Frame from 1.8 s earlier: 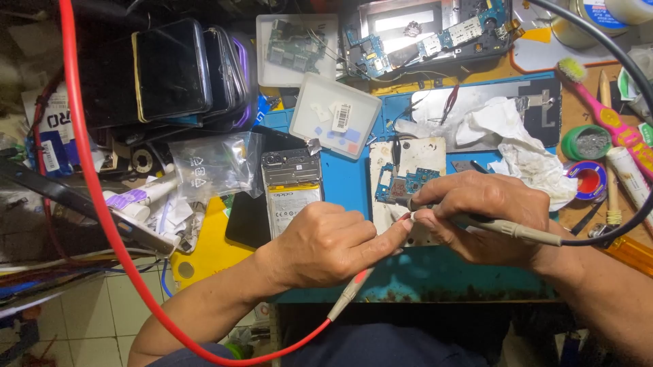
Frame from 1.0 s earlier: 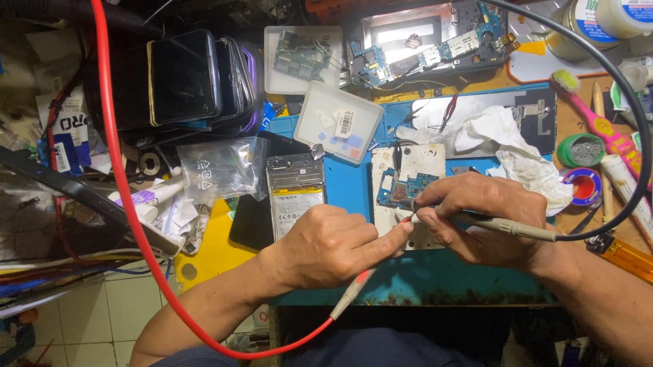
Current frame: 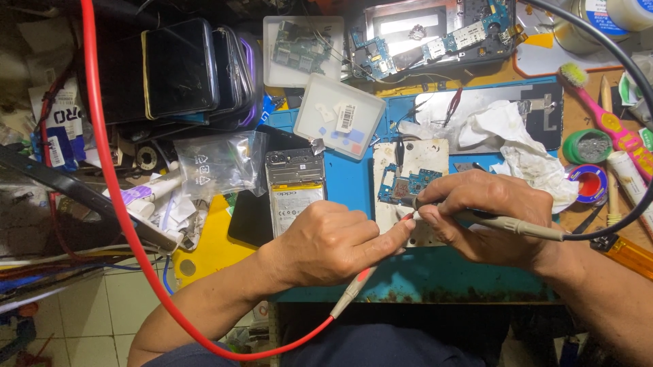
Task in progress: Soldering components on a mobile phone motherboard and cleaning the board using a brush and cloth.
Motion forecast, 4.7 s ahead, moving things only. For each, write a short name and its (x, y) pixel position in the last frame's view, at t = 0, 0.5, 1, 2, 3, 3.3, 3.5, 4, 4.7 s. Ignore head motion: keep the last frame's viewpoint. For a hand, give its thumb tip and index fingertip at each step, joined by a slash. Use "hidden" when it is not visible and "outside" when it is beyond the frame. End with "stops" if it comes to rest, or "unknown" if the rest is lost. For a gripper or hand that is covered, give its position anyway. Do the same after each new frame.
multimeter probe with black lead: (492, 221) (487, 225) (487, 224) (511, 217) (530, 187) (520, 193) stops
right hand: (423, 210)/(441, 221) (418, 221)/(438, 215) (417, 218)/(437, 215) (440, 209)/(451, 206) (464, 177)/(487, 162) (461, 196)/(471, 171) (461, 197)/(469, 170) (456, 191)/(470, 169) (455, 190)/(468, 172)

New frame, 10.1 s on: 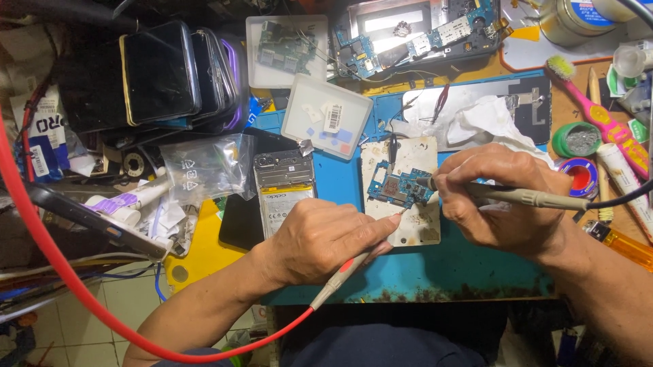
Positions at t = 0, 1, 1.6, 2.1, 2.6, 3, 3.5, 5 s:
multimeter probe with black lead: (508, 194) (505, 196) (506, 197) (510, 202) (501, 210) (501, 209) (506, 210) (509, 188)
right hand: (446, 198)/(457, 172) (439, 195)/(452, 174) (441, 199)/(452, 173) (446, 201)/(452, 189) (440, 204)/(453, 192) (440, 204)/(451, 189) (443, 212)/(458, 192) (460, 181)/(464, 165)

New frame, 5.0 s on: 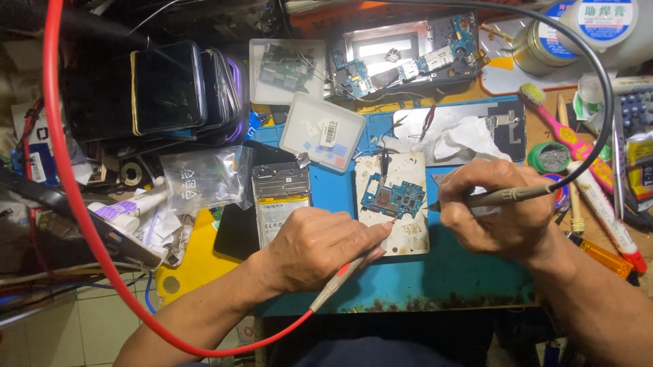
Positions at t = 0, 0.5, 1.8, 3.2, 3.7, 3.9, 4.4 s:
multimeter probe with red lead: (344, 270) (338, 258) stops
multimeter probe with black lead: (492, 199) (494, 188) (492, 177) (478, 195) (477, 195) (477, 195) (482, 198)
small blue phone motherboard: (393, 197) (379, 189) (386, 186) stops
left hand: (383, 249)/(388, 227) (375, 237)/(375, 217) stops
right hand: (448, 192)/(452, 178) (448, 194)/(460, 170) (435, 180)/(451, 159) (425, 194)/(443, 178) stops

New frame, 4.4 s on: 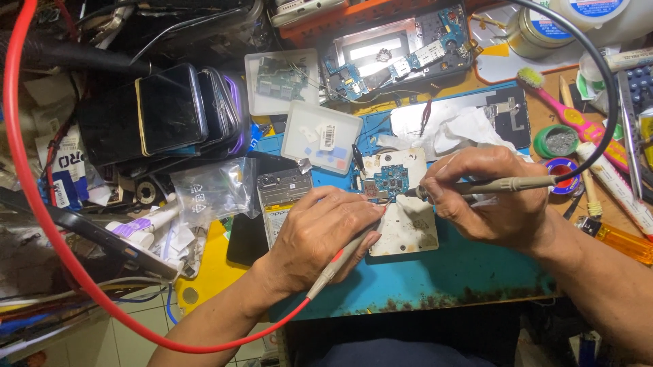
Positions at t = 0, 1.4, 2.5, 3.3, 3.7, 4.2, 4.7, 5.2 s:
right hand: (428, 188)/(444, 170) (425, 188)/(443, 168) (430, 184)/(448, 164) (428, 183)/(447, 165) (425, 183)/(445, 165) (430, 173)/(452, 156) stops

